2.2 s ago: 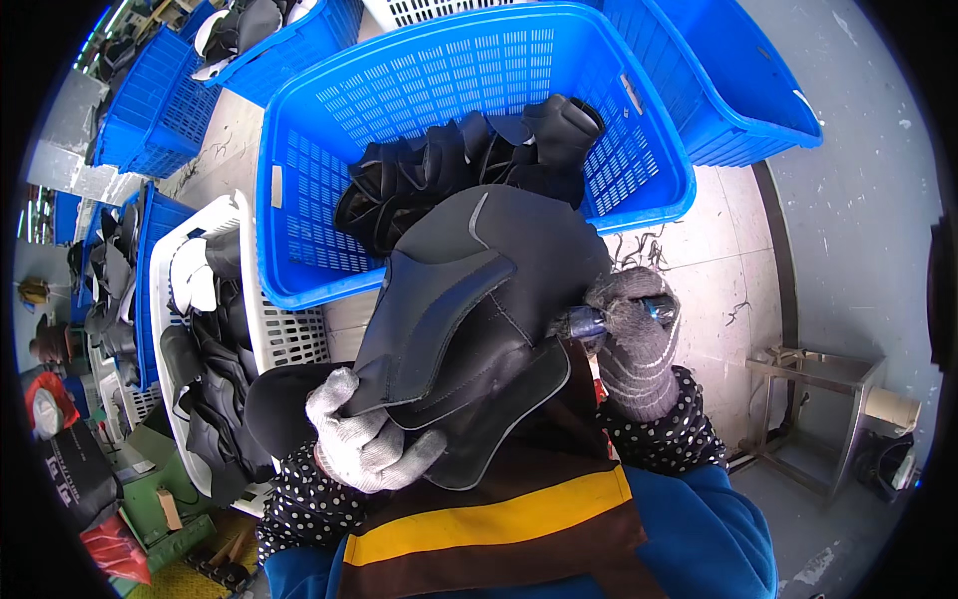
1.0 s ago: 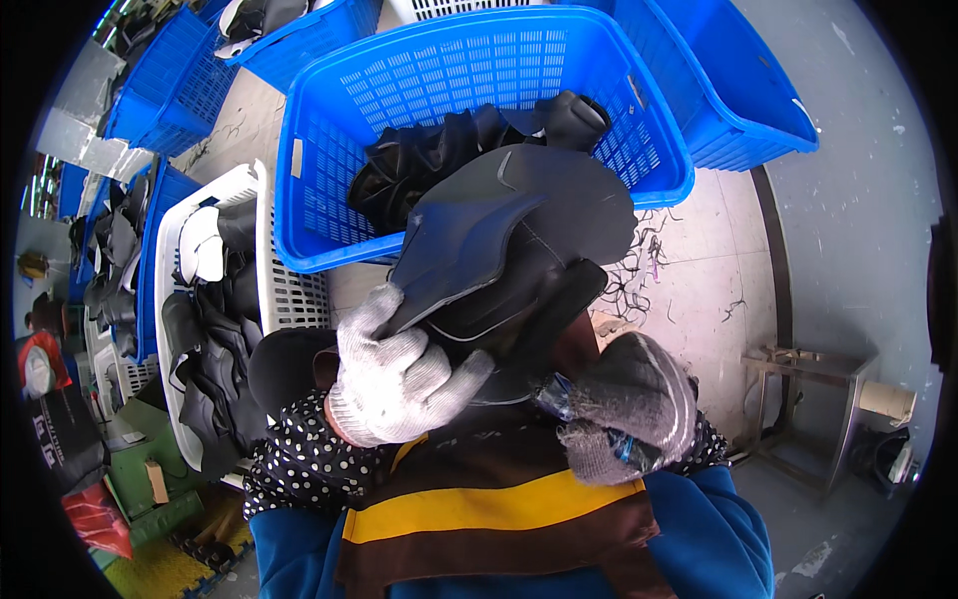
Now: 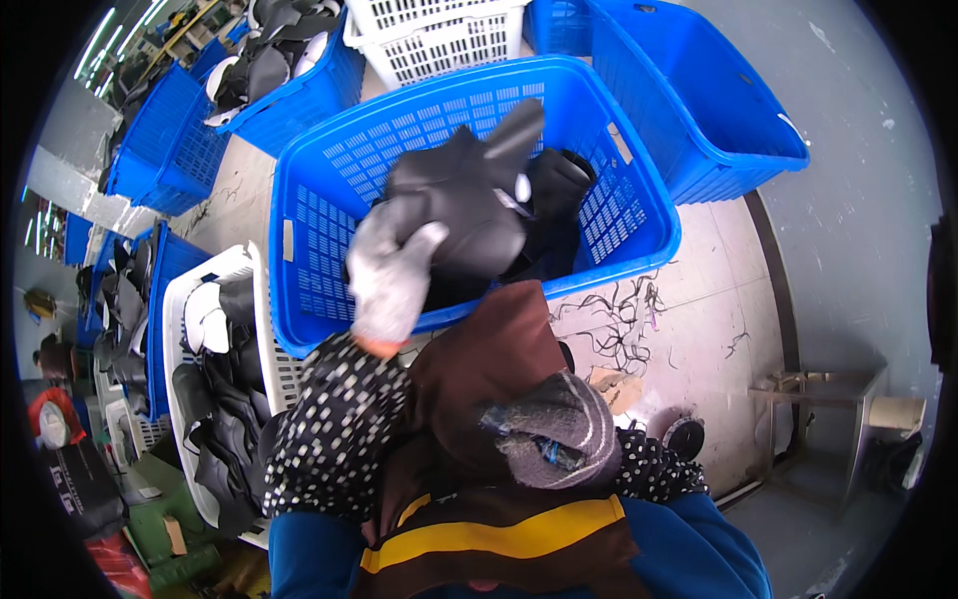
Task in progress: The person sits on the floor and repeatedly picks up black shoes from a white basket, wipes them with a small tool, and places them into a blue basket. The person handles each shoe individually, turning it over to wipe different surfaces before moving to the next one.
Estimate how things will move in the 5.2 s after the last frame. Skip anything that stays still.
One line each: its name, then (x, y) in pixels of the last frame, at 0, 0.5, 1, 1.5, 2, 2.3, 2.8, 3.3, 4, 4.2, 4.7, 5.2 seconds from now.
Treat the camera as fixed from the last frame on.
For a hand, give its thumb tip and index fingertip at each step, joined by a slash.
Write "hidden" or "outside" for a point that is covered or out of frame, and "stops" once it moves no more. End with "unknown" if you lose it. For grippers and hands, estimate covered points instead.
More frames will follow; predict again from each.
small blue hand tool: (536, 443) (550, 404) (475, 415) (451, 425) (451, 447) (469, 514) (409, 533) (463, 422) (470, 399) (466, 396) (465, 452) (440, 537)
black leather shoe upper: hidden hidden (294, 379) (300, 376) (238, 387) (253, 349) (399, 399) (436, 385) (454, 405) (452, 401) (466, 399) (469, 387)
left hand: (439, 236)/(425, 216) (322, 298)/(310, 268) (263, 428)/(252, 432) (284, 393)/(292, 392) (234, 403)/(214, 380) (219, 427)/(202, 381) (393, 405)/(425, 357) (342, 409)/(367, 358) (393, 421)/(413, 402) (407, 419)/(426, 406) (405, 412)/(424, 409) (416, 405)/(425, 411)
right hand: (494, 457)/(476, 420) (517, 390)/(526, 354) (427, 375)/(431, 337) (415, 389)/(414, 351) (427, 445)/(418, 408) (441, 542)/(407, 514) (408, 538)/(371, 523) (452, 462)/(470, 367) (462, 408)/(454, 373) (451, 400)/(446, 369) (446, 467)/(432, 442) (434, 540)/(397, 532)

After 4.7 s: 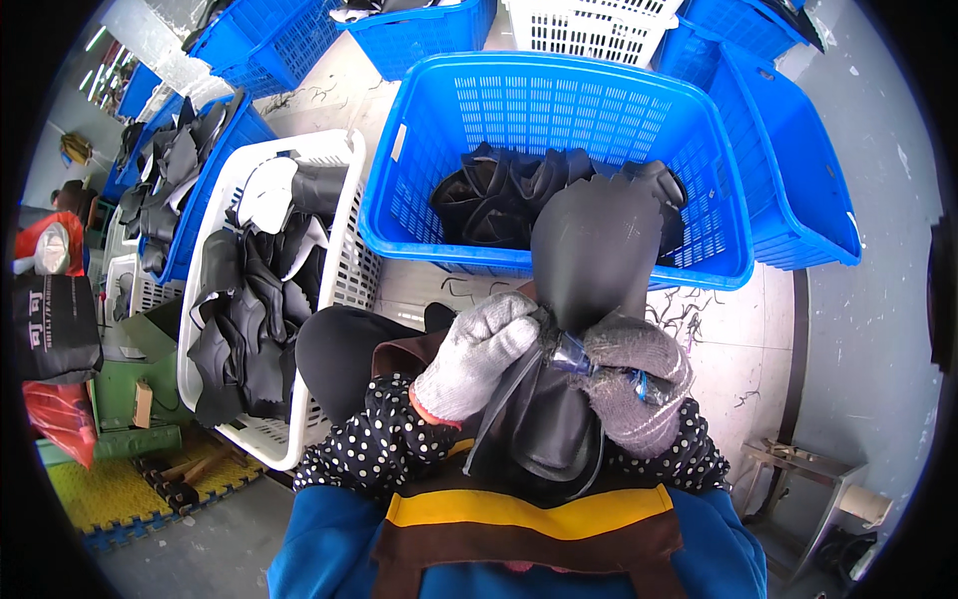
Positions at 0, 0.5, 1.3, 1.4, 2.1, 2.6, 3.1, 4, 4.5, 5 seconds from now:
small blue hand tool: (602, 370) (551, 456) (557, 423) (599, 358) (658, 330) (665, 362) (620, 437) (602, 451) (603, 415) (613, 366)
black leather shoe upper: (572, 337) (579, 325) (552, 334) (545, 330) (558, 310) (562, 309) (570, 309) (577, 304) (527, 204) (494, 225)
left hand: (531, 325)/(544, 330) (544, 321)/(544, 331) (453, 269)/(459, 265) (540, 447)/(520, 357) (474, 386)/(491, 384) (477, 390)/(497, 383) (495, 393)/(518, 382) (509, 399)/(536, 383) (490, 252)/(473, 232) (432, 232)/(440, 214)
right hand: (570, 385)/(577, 352) (529, 463)/(515, 441) (530, 432)/(511, 402) (558, 368)/(557, 330) (655, 319)/(655, 310) (645, 357)/(653, 339) (571, 393)/(568, 360) (560, 432)/(555, 395) (564, 428)/(567, 386) (593, 342)/(601, 309)

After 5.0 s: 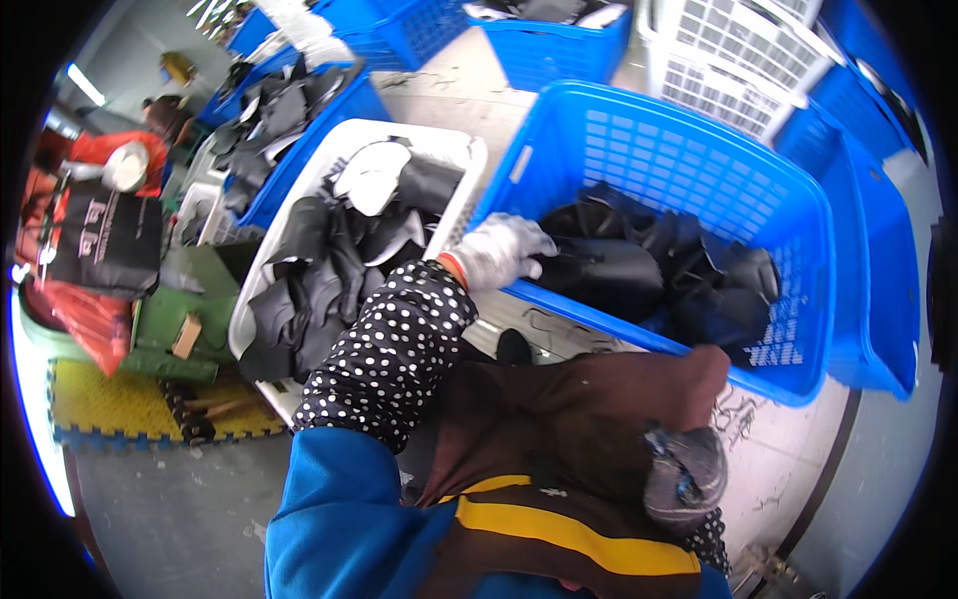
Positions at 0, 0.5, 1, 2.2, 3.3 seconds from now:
small blue hand tool: (674, 467) (654, 444) (647, 442) (741, 351) (667, 479)
black leather shoe upper: hidden hidden (371, 343) (663, 457) (623, 443)
left hand: (537, 270)/(549, 254) (395, 341)/(393, 327) (379, 385)/(377, 344) (600, 520)/(624, 528) (592, 366)/(614, 376)
right hand: (665, 440)/(682, 410) (641, 395)/(658, 368) (633, 410)/(648, 385) (749, 329)/(721, 334) (617, 490)/(657, 463)

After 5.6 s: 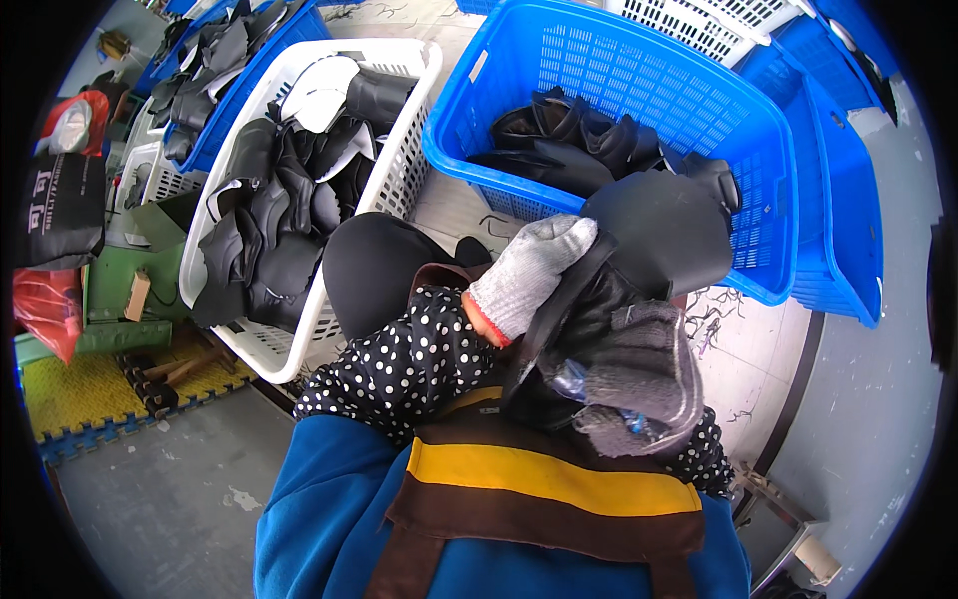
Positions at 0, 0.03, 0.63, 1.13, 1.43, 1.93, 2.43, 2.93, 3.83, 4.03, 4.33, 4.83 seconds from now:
small blue hand tool: (602, 401) (611, 398) (589, 402) (688, 301) (705, 274) (735, 329) (750, 344) (736, 390) (667, 468) (641, 470) (611, 463) (748, 405)
black leather shoe upper: (614, 285) (614, 284) (615, 290) (619, 301) (623, 266) (595, 303) (607, 310) (613, 315) (621, 309) (623, 310) (623, 301) (629, 286)
left hand: (596, 235)/(591, 251) (600, 239)/(593, 253) (588, 226)/(605, 246) (609, 325)/(599, 258) (580, 337)/(590, 298) (521, 350)/(564, 346) (546, 346)/(578, 345) (547, 350)/(579, 349) (568, 355)/(609, 342) (571, 355)/(611, 344) (570, 354)/(608, 341) (565, 313)/(591, 293)
right hand: (560, 400)/(547, 381) (560, 398)/(549, 378) (567, 400)/(550, 388) (662, 300)/(681, 271) (676, 269)/(706, 250) (739, 321)/(734, 310) (746, 336)/(750, 323) (712, 363)/(723, 340) (644, 376)/(640, 348) (633, 387)/(628, 359) (604, 451)/(605, 427) (725, 379)/(731, 355)

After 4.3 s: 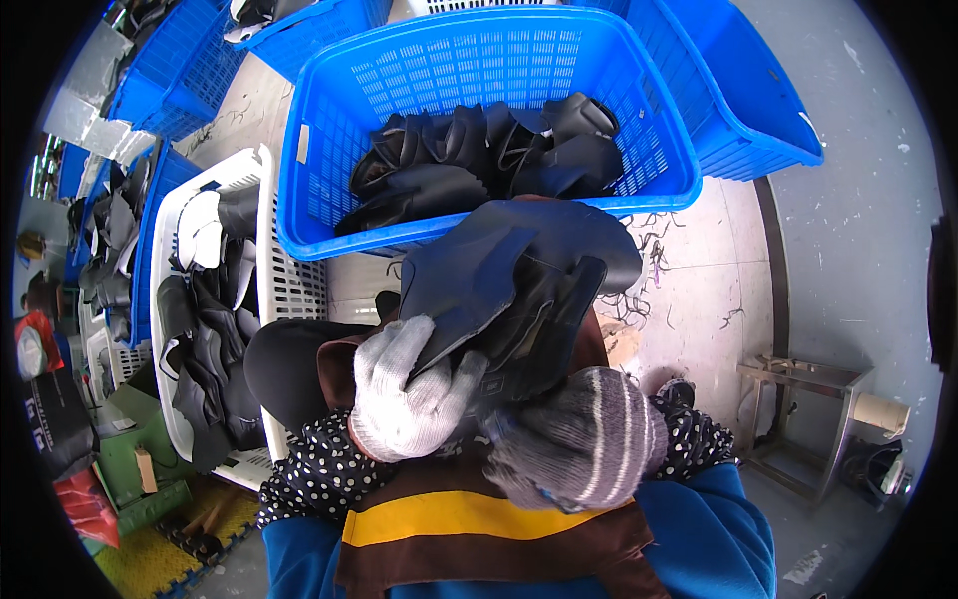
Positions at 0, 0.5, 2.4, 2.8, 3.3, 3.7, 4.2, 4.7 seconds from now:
small blue hand tool: (524, 472) (660, 351) (474, 307) (480, 295) (470, 387) (469, 304) (464, 340) (431, 407)
black leather shoe upper: (512, 292) (507, 277) hidden (507, 101) stops
black leather shoe upper: (238, 210) (238, 210) (188, 217) (395, 341) (459, 344) (416, 323) (430, 324) (429, 325)
left hand: (448, 381)/(473, 354) (419, 348)/(423, 323) (229, 320)/(220, 309) (381, 437)/(379, 428) (415, 316)/(434, 312) (384, 319)/(400, 322) (390, 315)/(396, 306) (387, 307)/(397, 311)
right hand: (516, 461)/(496, 441) (613, 338)/(613, 306) (450, 320)/(485, 249) (473, 322)/(499, 248) (450, 406)/(443, 378) (461, 312)/(459, 279) (448, 355)/(446, 322) (418, 408)/(394, 385)

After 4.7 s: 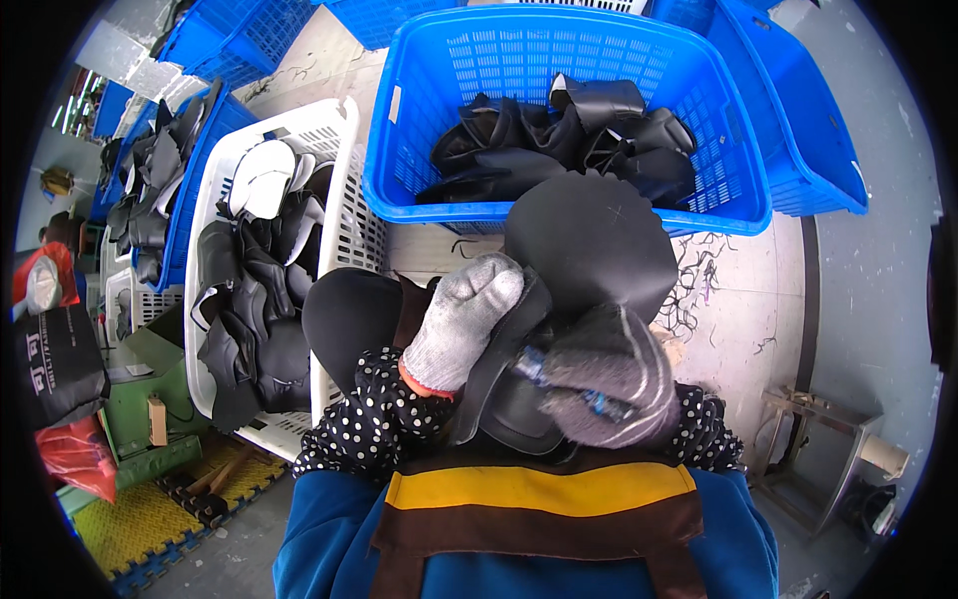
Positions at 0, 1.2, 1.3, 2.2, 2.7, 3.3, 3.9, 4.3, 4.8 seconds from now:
small blue hand tool: (572, 388) (576, 344) (598, 290) (652, 286) (604, 367) (592, 421) (594, 329) (600, 288) (599, 285)
black leather shoe upper: (557, 307) (535, 300) (533, 271) (520, 278) (525, 272) (544, 262) (537, 113) (516, 126) (516, 126)
black leather shoe upper: hidden hidden hidden hidden hidden hidden (274, 227) (300, 228) (273, 239)
left hand: (513, 282)/(526, 289) (467, 277)/(466, 242) (552, 425)/(543, 353) (461, 316)/(477, 291) (465, 353)/(479, 338) (495, 360)/(512, 345) (482, 143)/(464, 128) (323, 210)/(301, 198) (236, 245)/(237, 238)
right hand: (549, 389)/(543, 362) (531, 354)/(525, 321) (556, 295)/(565, 253) (644, 282)/(652, 268) (579, 375)/(579, 332) (560, 422)/(553, 383) (561, 325)/(559, 277) (532, 221)/(538, 196) (580, 283)/(587, 273)

